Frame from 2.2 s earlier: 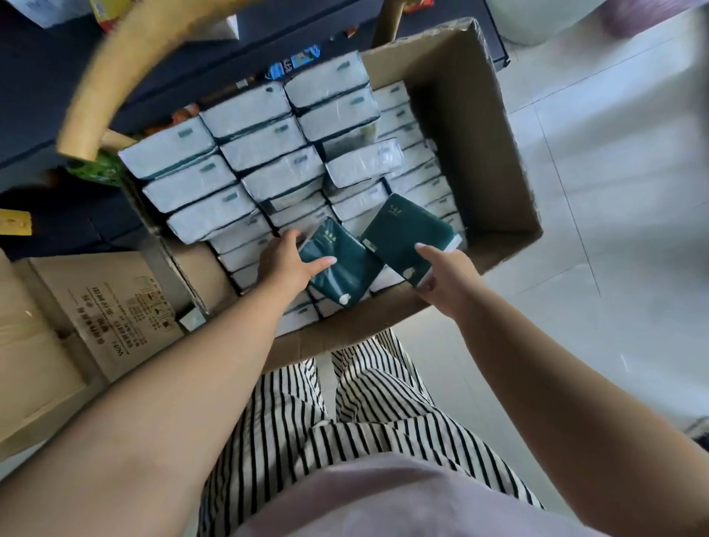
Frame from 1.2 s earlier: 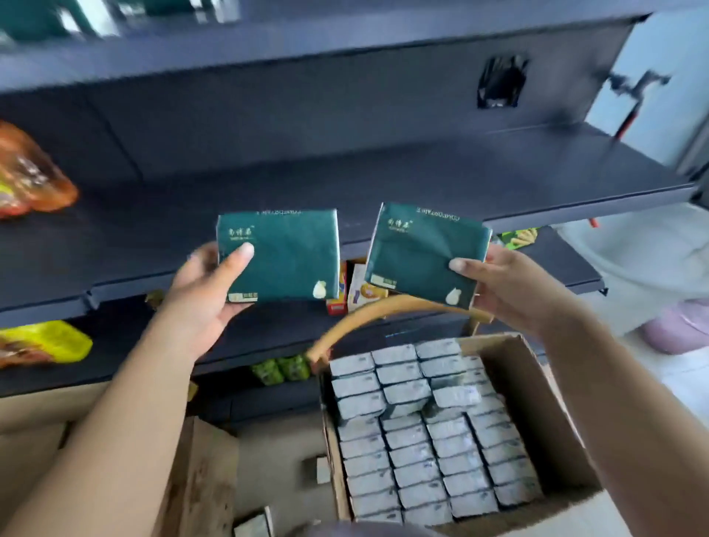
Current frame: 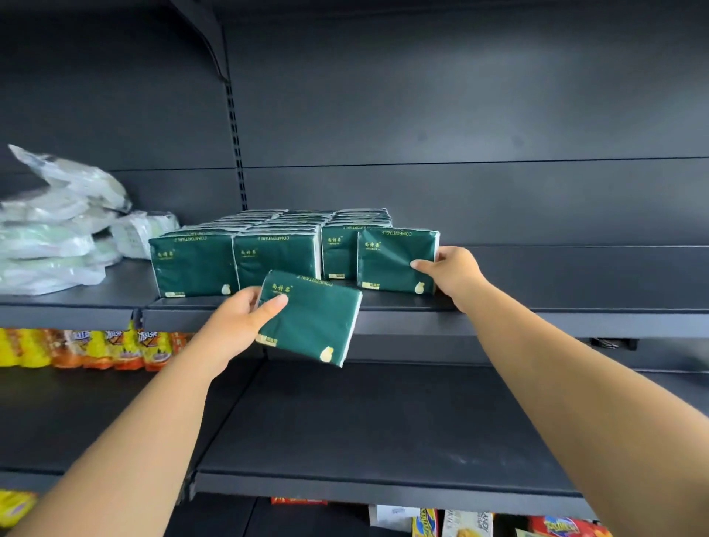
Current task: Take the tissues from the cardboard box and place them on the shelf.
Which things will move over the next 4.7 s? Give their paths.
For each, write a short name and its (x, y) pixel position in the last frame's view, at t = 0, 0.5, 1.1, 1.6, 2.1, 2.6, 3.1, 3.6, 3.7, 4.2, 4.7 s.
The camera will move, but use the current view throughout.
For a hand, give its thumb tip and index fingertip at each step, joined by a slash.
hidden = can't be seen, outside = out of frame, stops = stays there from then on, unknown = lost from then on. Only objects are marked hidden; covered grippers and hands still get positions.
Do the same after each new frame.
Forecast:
green tissue pack: (397, 260) (355, 251) (353, 235) (353, 235) hidden hidden hidden hidden hidden hidden hidden
green tissue pack: (309, 317) (308, 305) (346, 283) (378, 262) (354, 262) stops
left hand: (283, 291)/(285, 293) (284, 280)/(279, 287) (298, 274)/(296, 269) (322, 306)/(309, 294) (321, 305)/(309, 292) (437, 433)/(412, 421) outside outside outside outside outside
right hand: (411, 261)/(415, 265) (369, 252)/(378, 270) (372, 289)/(370, 286) (397, 267)/(397, 264) (377, 265)/(384, 272) (498, 415)/(495, 412) outside outside outside outside outside

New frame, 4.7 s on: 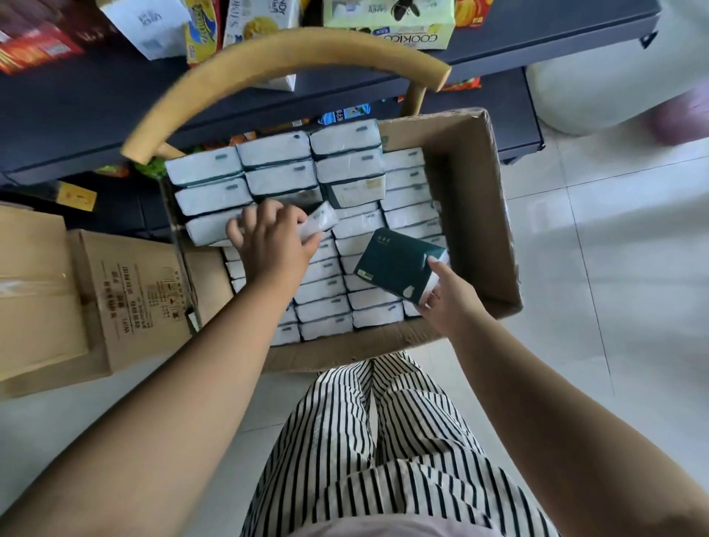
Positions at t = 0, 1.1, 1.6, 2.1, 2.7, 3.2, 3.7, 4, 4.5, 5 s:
green tissue pack: (400, 265) (423, 267) hidden hidden hidden hidden hidden hidden hidden hidden
green tissue pack: (310, 223) (353, 295) (494, 38) hidden hidden hidden hidden hidden hidden hidden
left hand: (317, 228)/(296, 212) (342, 281)/(314, 273) outside unknown
right hand: (423, 260)/(422, 270) (437, 261)/(446, 269) outside unknown

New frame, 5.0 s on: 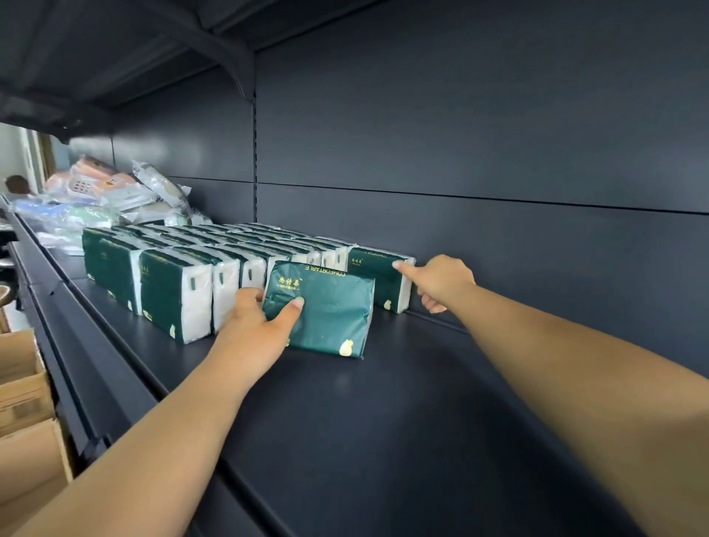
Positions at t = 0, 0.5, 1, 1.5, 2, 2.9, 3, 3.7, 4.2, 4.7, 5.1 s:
green tissue pack: (380, 272) (397, 274) stops
green tissue pack: (320, 309) (369, 314) (374, 287) (366, 283) stops
left hand: (297, 291)/(272, 289) (307, 300)/(301, 315) (324, 318)/(305, 331) (334, 321)/(310, 329) (402, 426)/(338, 449) unknown
right hand: (392, 262)/(416, 292) (388, 306)/(392, 280) (394, 275)/(404, 264) (396, 279)/(415, 265) (565, 412)/(608, 383) unknown

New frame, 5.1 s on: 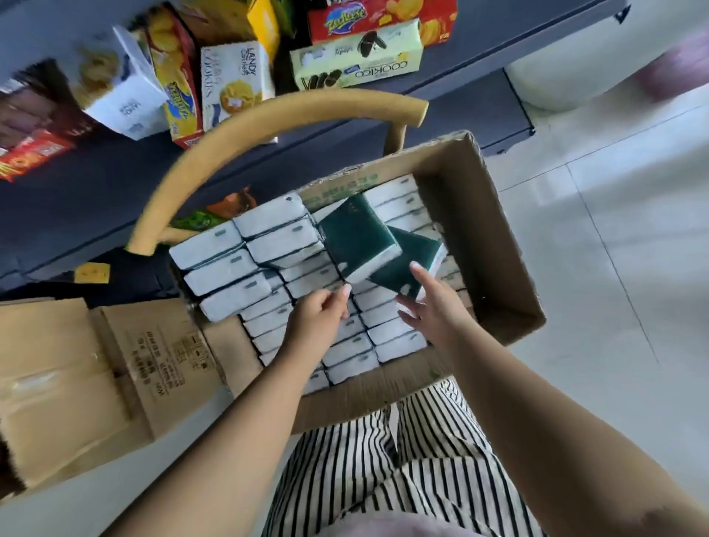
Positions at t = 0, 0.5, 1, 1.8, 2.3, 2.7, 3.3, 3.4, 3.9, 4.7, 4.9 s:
green tissue pack: (412, 262) (449, 283) (444, 292) (485, 260) outside hidden hidden hidden hidden hidden hidden
green tissue pack: (358, 237) (366, 243) (363, 299) (369, 265) outside hidden hidden hidden hidden hidden hidden
left hand: (345, 282)/(345, 311) (354, 257)/(362, 277) (368, 308)/(375, 334) (364, 251)/(347, 261) outside unknown
right hand: (408, 264)/(411, 274) (469, 280)/(476, 282) (460, 281)/(469, 278) (506, 246)/(500, 250) outside unknown

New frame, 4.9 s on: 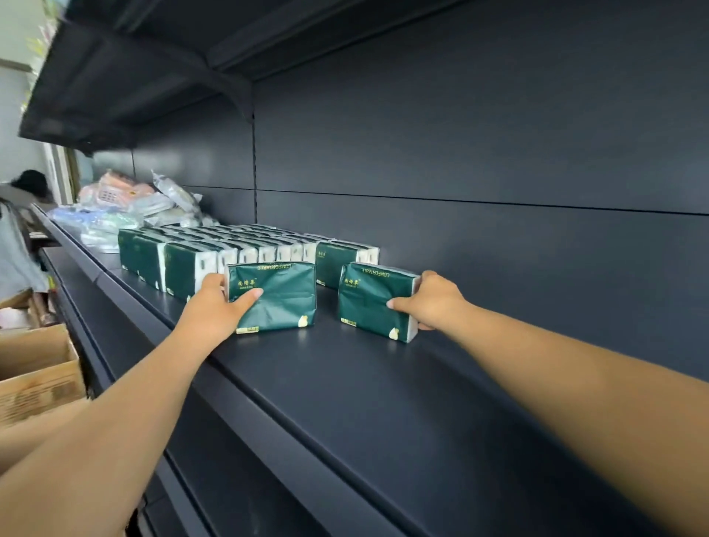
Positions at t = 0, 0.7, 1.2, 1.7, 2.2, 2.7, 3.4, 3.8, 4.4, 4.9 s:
green tissue pack: (378, 301) (326, 270) (350, 267) (350, 267) (350, 267) (350, 267) (350, 267) (350, 267) hidden hidden
green tissue pack: (271, 297) (257, 286) (268, 289) (322, 275) (309, 272) (306, 275) (306, 275) (306, 275) hidden hidden
left hand: (259, 285)/(229, 295) (243, 276)/(217, 287) (253, 280)/(240, 270) (251, 277)/(251, 286) (258, 285)/(250, 298) (275, 285)/(276, 292) unknown
right hand: (383, 301)/(407, 292) (333, 264)/(348, 275) (278, 275)/(283, 261) (329, 265)/(349, 271) (312, 260)/(341, 261) (366, 280)/(410, 289) unknown

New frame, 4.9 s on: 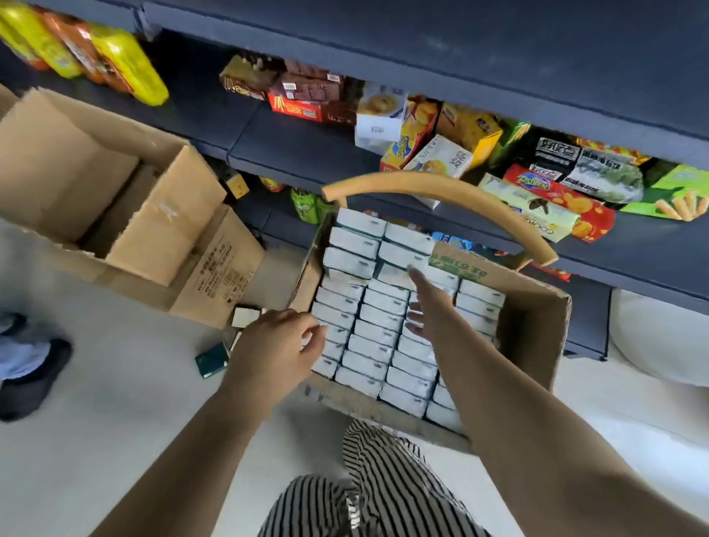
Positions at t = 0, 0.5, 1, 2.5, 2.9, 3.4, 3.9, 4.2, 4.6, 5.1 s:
green tissue pack: (402, 257) (403, 281) (422, 322) (497, 394) (491, 396) (571, 387) outside hidden hidden hidden
green tissue pack: (409, 238) (409, 238) (409, 238) (404, 346) (398, 356) (459, 319) outside hidden hidden hidden
left hand: (321, 326)/(310, 344) (324, 278)/(318, 288) (376, 272)/(371, 278) (417, 376)/(404, 351) (401, 348)/(385, 316) (467, 292)/(439, 296) outside unknown
right hand: (404, 267)/(403, 297) (397, 274)/(395, 290) (431, 328)/(428, 337) (510, 399)/(507, 402) (502, 400)/(502, 401) (596, 402)/(591, 398) outside unknown

